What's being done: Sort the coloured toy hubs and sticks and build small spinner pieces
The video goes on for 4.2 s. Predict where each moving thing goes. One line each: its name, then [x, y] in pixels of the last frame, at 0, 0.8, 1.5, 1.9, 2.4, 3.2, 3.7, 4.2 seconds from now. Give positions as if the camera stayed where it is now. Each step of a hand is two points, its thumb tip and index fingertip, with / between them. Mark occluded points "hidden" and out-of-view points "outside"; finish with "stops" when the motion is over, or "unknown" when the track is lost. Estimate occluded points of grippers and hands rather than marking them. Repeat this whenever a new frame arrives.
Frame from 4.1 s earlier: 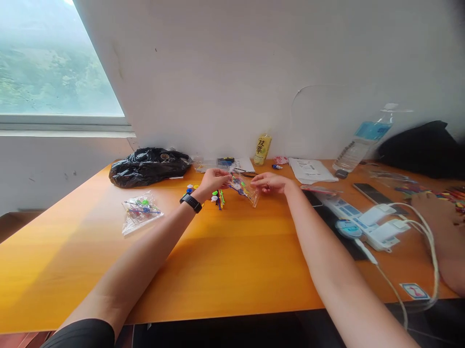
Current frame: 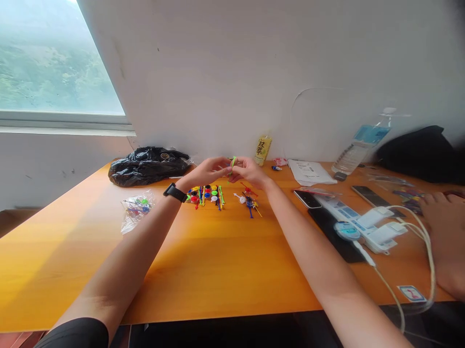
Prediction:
green toy hub: [233, 161] hidden hidden [226, 189] stops
green toy stick: [233, 165] hidden hidden [237, 193] stops
white toy hub: [242, 199] [242, 199] [242, 199] [242, 199] [242, 199] [254, 206] [256, 207] [247, 186]
white toy stick: [238, 196] [238, 196] hidden hidden hidden hidden [257, 203] [244, 192]
left hand: [233, 170]/[234, 167] [234, 187]/[230, 184] [232, 189]/[231, 187] [223, 183]/[224, 180] [194, 184]/[193, 185] [196, 183]/[195, 184] [226, 201]/[225, 187] [227, 201]/[228, 187]
right hand: [228, 170]/[232, 170] [226, 181]/[234, 184] [229, 194]/[235, 191] [234, 197]/[235, 191] [246, 192]/[246, 189] [255, 210]/[253, 200] [253, 204]/[254, 197] [243, 189]/[249, 187]

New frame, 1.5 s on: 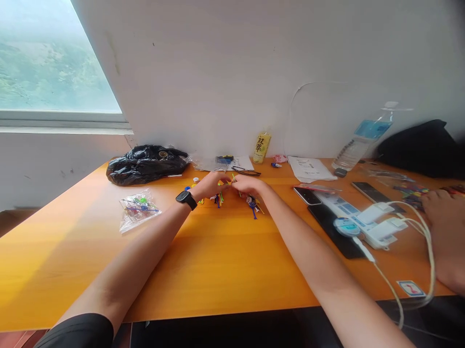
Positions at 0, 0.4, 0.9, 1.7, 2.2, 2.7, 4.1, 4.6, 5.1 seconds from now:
white toy hub: [241, 197] [241, 197] [241, 197] [253, 203] [255, 205] [246, 184] [232, 161] hidden hidden
white toy stick: hidden hidden hidden hidden [256, 201] [243, 190] [233, 159] hidden hidden
left hand: [231, 186]/[230, 185] [222, 180]/[223, 177] [193, 183]/[191, 183] [195, 182]/[194, 182] [225, 199]/[224, 185] [226, 199]/[227, 185] [235, 166]/[233, 162] [233, 192]/[231, 189] [228, 195]/[230, 192]
right hand: [228, 192]/[234, 188] [233, 195]/[234, 189] [245, 190]/[245, 187] [254, 208]/[252, 197] [252, 202]/[253, 195] [242, 186]/[248, 184] [231, 163]/[232, 160] [238, 180]/[237, 179] [233, 191]/[233, 186]

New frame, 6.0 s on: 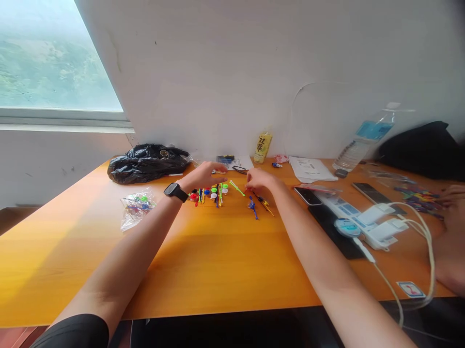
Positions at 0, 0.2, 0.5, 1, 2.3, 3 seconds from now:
red toy hub: [248, 189] [245, 180] [237, 161] [234, 166] [226, 196] [225, 196]
red toy stick: [248, 186] [248, 183] [235, 165] [233, 174] [242, 187] [242, 187]
blue toy hub: [252, 205] [252, 205] [252, 205] [252, 205] [252, 204] [241, 182]
blue toy stick: [255, 213] [255, 213] [255, 213] [255, 213] [253, 213] [244, 190]
left hand: [227, 179]/[228, 174] [228, 177]/[229, 173] [237, 166]/[237, 162] [232, 172]/[237, 170] [230, 200]/[232, 197] [231, 190]/[234, 181]
right hand: [248, 187]/[248, 185] [249, 186]/[248, 181] [232, 167]/[236, 159] [231, 168]/[233, 165] [249, 213]/[255, 202] [237, 183]/[246, 181]

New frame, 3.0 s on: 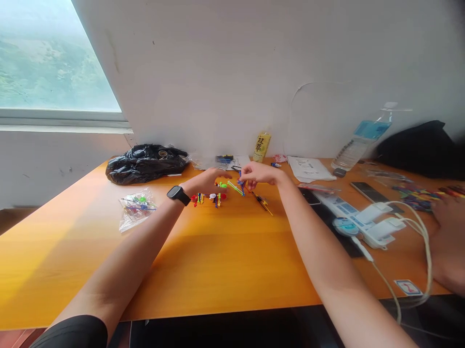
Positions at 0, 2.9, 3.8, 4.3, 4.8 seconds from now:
blue toy hub: [240, 182] [231, 187] stops
black toy hub: [259, 198] [258, 196] [238, 159] [233, 178] [230, 192]
black toy stick: [264, 206] [256, 192] [235, 167] [239, 170] [243, 188]
left hand: [230, 190]/[233, 181] [232, 172]/[234, 170] [240, 165]/[238, 161] [239, 178]/[235, 177] [234, 198]/[234, 197]
right hand: [236, 182]/[245, 181] [252, 188]/[255, 184] [236, 164]/[236, 161] [240, 173]/[241, 174] [246, 195]/[252, 189]

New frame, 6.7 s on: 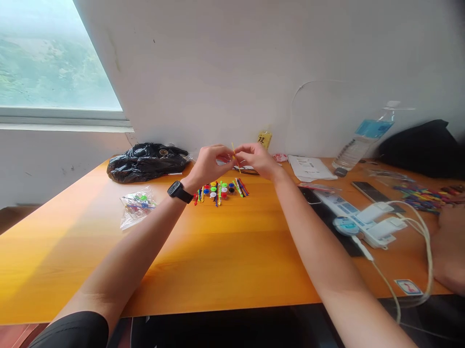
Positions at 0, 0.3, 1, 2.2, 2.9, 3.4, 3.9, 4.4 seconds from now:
yellow toy hub: [235, 157] [235, 157] hidden hidden [231, 194] stops
yellow toy stick: [236, 159] [238, 154] [239, 173] [242, 194] [235, 195] stops
left hand: [237, 162]/[237, 158] [237, 163]/[239, 158] [236, 186]/[240, 184] [234, 195]/[234, 189] [224, 180]/[220, 187] [235, 203]/[238, 177] [237, 206]/[241, 179] [245, 200]/[246, 178]
right hand: [235, 156]/[233, 158] [236, 161]/[237, 159] [239, 177]/[242, 179] [239, 193]/[236, 185] [234, 186]/[231, 181] [238, 184]/[233, 181] [240, 184]/[235, 184] [240, 184]/[236, 184]

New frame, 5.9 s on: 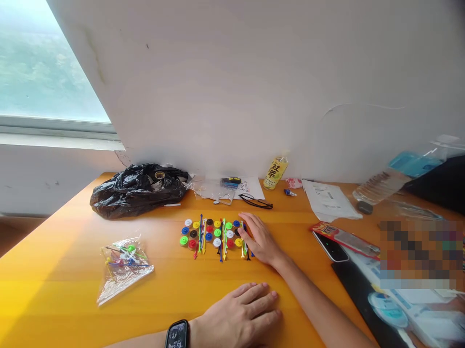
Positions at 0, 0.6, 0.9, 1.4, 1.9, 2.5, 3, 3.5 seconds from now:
left hand: outside/[289, 322] outside/[287, 344] [223, 269]/[224, 245] [217, 266]/[219, 244] [220, 262]/[221, 234] [215, 250]/[220, 229] [188, 244]/[188, 220] unknown
right hand: [241, 230]/[237, 216] [243, 228]/[238, 219] [248, 243]/[243, 232] [241, 255]/[240, 230] [233, 260]/[231, 230] [220, 246]/[221, 224] [221, 251]/[218, 223] [249, 265]/[242, 240]

